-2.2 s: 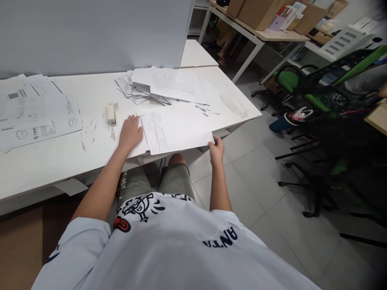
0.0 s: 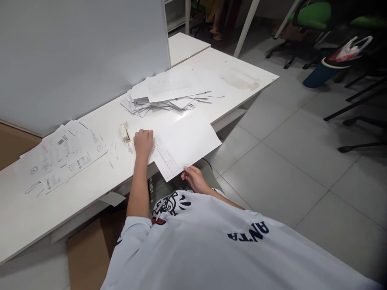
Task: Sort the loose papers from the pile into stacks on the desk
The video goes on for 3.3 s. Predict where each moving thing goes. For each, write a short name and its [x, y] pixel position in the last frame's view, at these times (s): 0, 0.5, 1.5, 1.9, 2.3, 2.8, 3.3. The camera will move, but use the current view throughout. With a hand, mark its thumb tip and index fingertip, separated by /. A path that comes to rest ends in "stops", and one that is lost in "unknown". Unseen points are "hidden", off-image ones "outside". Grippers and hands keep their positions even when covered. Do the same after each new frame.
white printed paper sheets: [183, 143] [184, 145] [160, 145] [164, 145] [163, 144] [160, 143] [99, 118]
left hand: [150, 131]/[152, 135] [155, 138]/[156, 138] [120, 137]/[121, 131] [125, 137]/[127, 129] [126, 137]/[128, 129] [127, 140]/[130, 132] unknown
right hand: [184, 167]/[183, 171] [185, 169]/[185, 172] [156, 162]/[157, 155] [156, 161]/[157, 155] [155, 159]/[157, 155] [154, 158]/[157, 155] [103, 163]/[110, 159]

